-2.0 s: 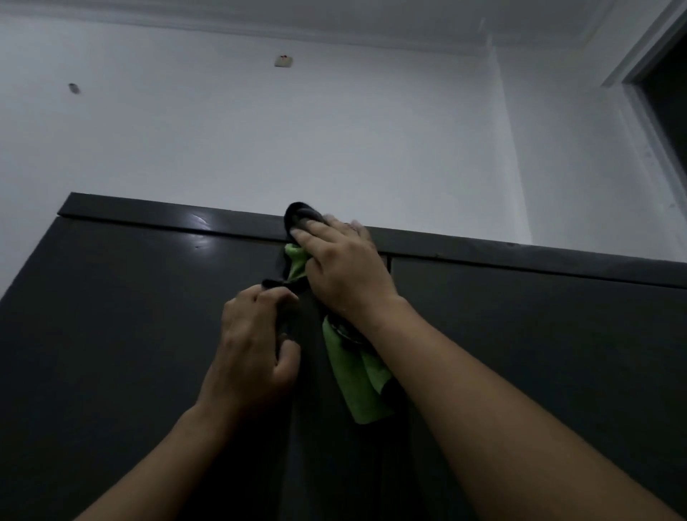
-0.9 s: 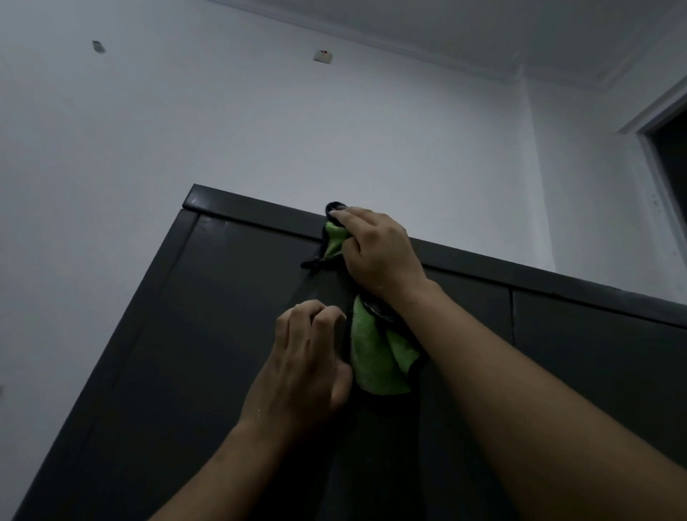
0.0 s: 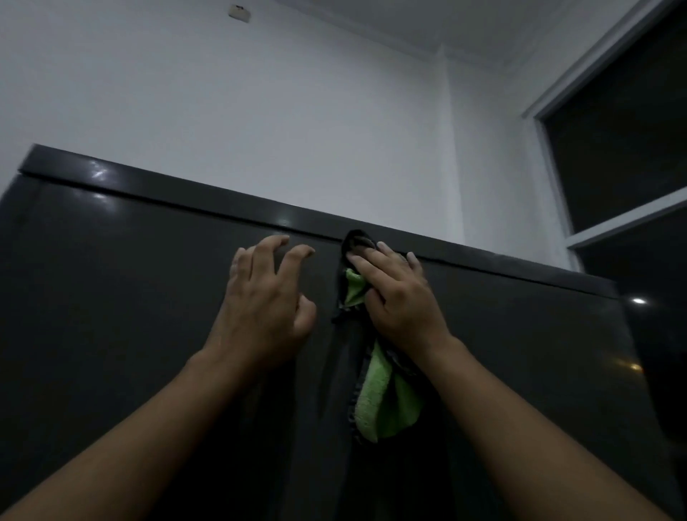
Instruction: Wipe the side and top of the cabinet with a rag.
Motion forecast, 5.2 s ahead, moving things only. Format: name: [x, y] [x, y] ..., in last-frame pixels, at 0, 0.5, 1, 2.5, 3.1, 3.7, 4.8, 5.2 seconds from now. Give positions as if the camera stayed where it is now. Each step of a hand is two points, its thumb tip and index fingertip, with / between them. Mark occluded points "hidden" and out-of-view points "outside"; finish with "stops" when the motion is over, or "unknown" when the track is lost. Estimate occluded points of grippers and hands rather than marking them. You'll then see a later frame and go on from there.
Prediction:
green and grey rag: [378, 344] [498, 331] [524, 343] [676, 465] [639, 433] outside [504, 431] outside
left hand: [302, 300]/[305, 248] [428, 303]/[426, 244] [501, 307]/[482, 258] [517, 316]/[500, 272] [520, 318]/[503, 276] [494, 322]/[495, 296] [441, 339]/[454, 319] [432, 335]/[450, 318]
right hand: [372, 286]/[353, 256] [506, 287]/[491, 253] [519, 294]/[497, 265] [650, 404]/[625, 368] [592, 368]/[575, 357] [551, 478]/[529, 466] [504, 353]/[499, 332] [468, 487]/[420, 438]

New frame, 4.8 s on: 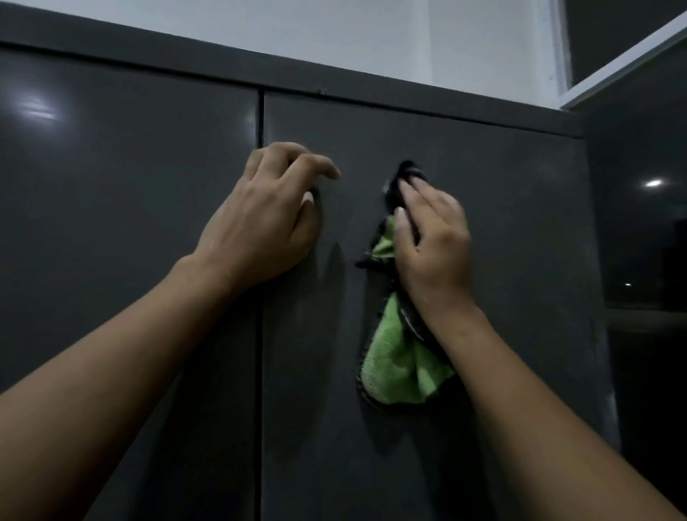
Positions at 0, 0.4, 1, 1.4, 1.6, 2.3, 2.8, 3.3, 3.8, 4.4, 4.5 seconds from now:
green and grey rag: [401, 299] [360, 409] [380, 335] [374, 283] [315, 220] [389, 226] [524, 228] [529, 233] [577, 235] [587, 435] [594, 467]
left hand: [306, 196]/[328, 169] [284, 189]/[315, 165] [388, 298]/[372, 244] [363, 248]/[355, 186] [307, 178]/[299, 124] [416, 184]/[391, 162] [550, 234]/[535, 204] [559, 218]/[543, 192] [605, 238]/[588, 217] [625, 459]/[613, 424] [624, 487]/[622, 458]
right hand: [403, 210]/[403, 187] [327, 355]/[282, 312] [359, 236]/[370, 220] [443, 201]/[411, 200] [516, 166]/[471, 164] [549, 174]/[535, 138] [577, 201]/[566, 162] [595, 229]/[582, 218] [596, 280]/[583, 260] [604, 300]/[591, 279] [601, 304]/[589, 281]

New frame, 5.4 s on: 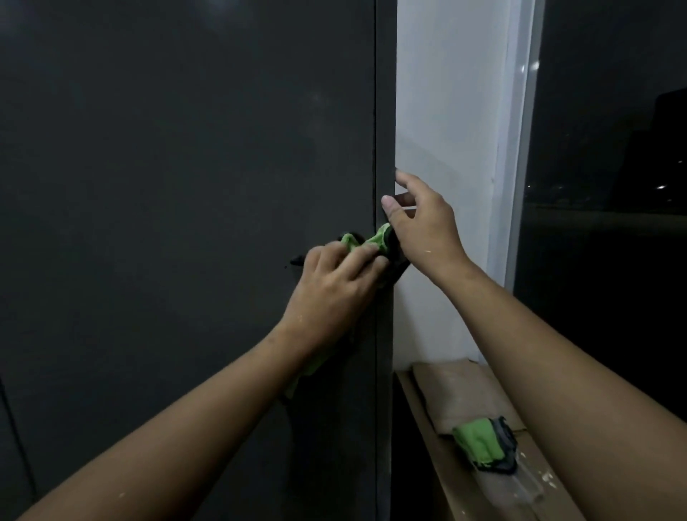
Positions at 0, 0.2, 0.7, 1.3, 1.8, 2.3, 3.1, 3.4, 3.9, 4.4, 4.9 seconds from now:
green and grey rag: [349, 279] [367, 334] [247, 275] [224, 329] [124, 357] [44, 273] [30, 384] [69, 445] [18, 503] outside outside
left hand: [367, 277]/[374, 253] [372, 346]/[391, 331] [244, 227]/[242, 202] [168, 280]/[181, 241] outside outside outside outside outside outside outside
right hand: [387, 194]/[394, 168] [386, 195]/[393, 170] [343, 240]/[362, 184] [225, 305]/[226, 236] [81, 344]/[48, 305] [25, 214]/outside [24, 351]/outside [64, 410]/[28, 406] outside outside outside

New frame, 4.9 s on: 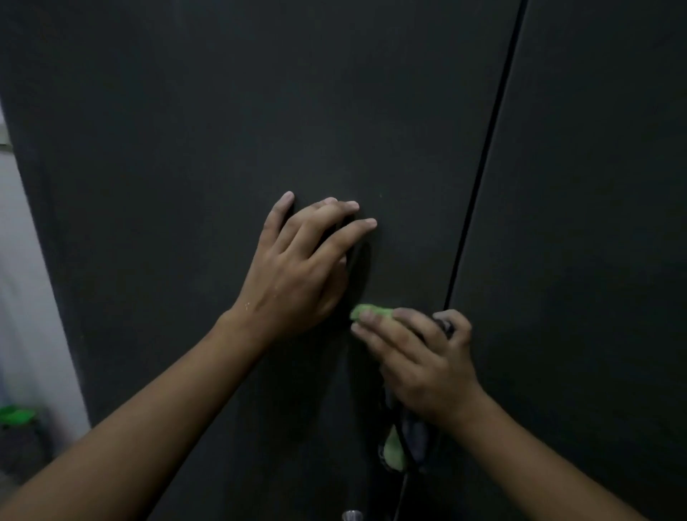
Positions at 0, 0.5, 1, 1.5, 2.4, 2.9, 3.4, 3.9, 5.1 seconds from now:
green and grey rag: [399, 387] [546, 357] outside outside outside outside outside outside outside
left hand: [339, 249]/[359, 214] [447, 253]/[478, 211] [658, 243]/outside outside outside outside outside outside outside
right hand: [379, 342]/[355, 321] [573, 298]/[567, 260] outside outside outside outside outside outside outside

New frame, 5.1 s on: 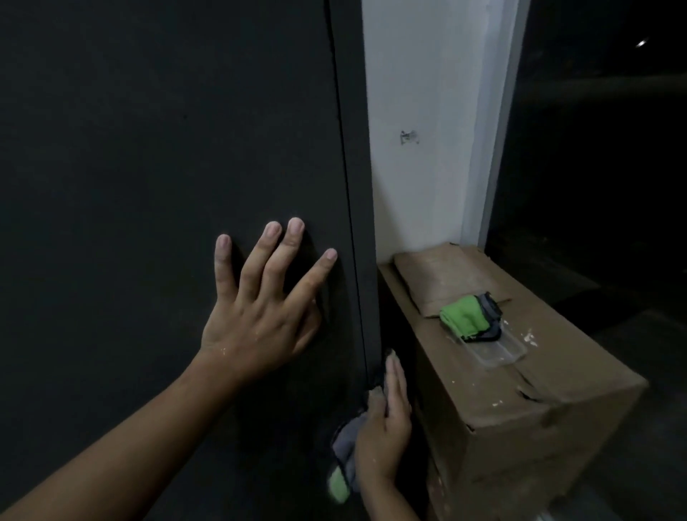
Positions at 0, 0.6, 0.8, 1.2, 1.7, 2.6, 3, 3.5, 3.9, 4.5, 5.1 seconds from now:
green and grey rag: [354, 440] [321, 482] [337, 445] [334, 519] [348, 481] [271, 389] [279, 374] [136, 392] [291, 393] [166, 414] outside
left hand: [312, 289]/[324, 240] [330, 368]/[354, 325] [333, 388]/[361, 339] [335, 407]/[366, 366] [329, 404]/[357, 365] [144, 309]/[172, 255] [13, 285]/[42, 225] outside outside outside outside
right hand: [380, 386]/[388, 356] [353, 430]/[371, 408] [338, 411]/[366, 388] [369, 469]/[390, 460] [353, 455]/[375, 437] [229, 346]/[242, 291] [301, 309]/[315, 277] [124, 402]/[75, 382] [291, 330]/[292, 300] [145, 376]/[85, 364] outside

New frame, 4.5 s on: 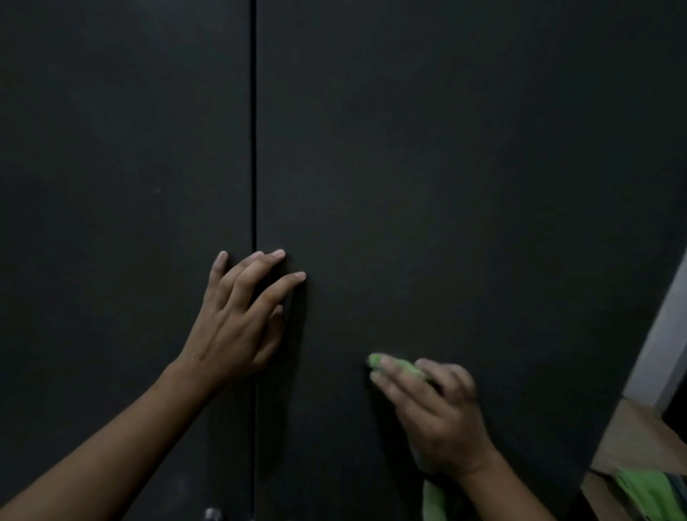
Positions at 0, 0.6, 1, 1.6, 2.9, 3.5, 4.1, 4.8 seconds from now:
green and grey rag: [421, 435] [255, 258] [186, 293] [110, 149] [40, 207] outside outside outside
left hand: [279, 303]/[295, 266] [116, 157]/[110, 107] [63, 176]/[69, 129] outside outside outside outside outside
right hand: [402, 396]/[374, 368] [203, 181]/[185, 130] [184, 289]/[147, 268] [35, 48]/outside outside outside outside outside

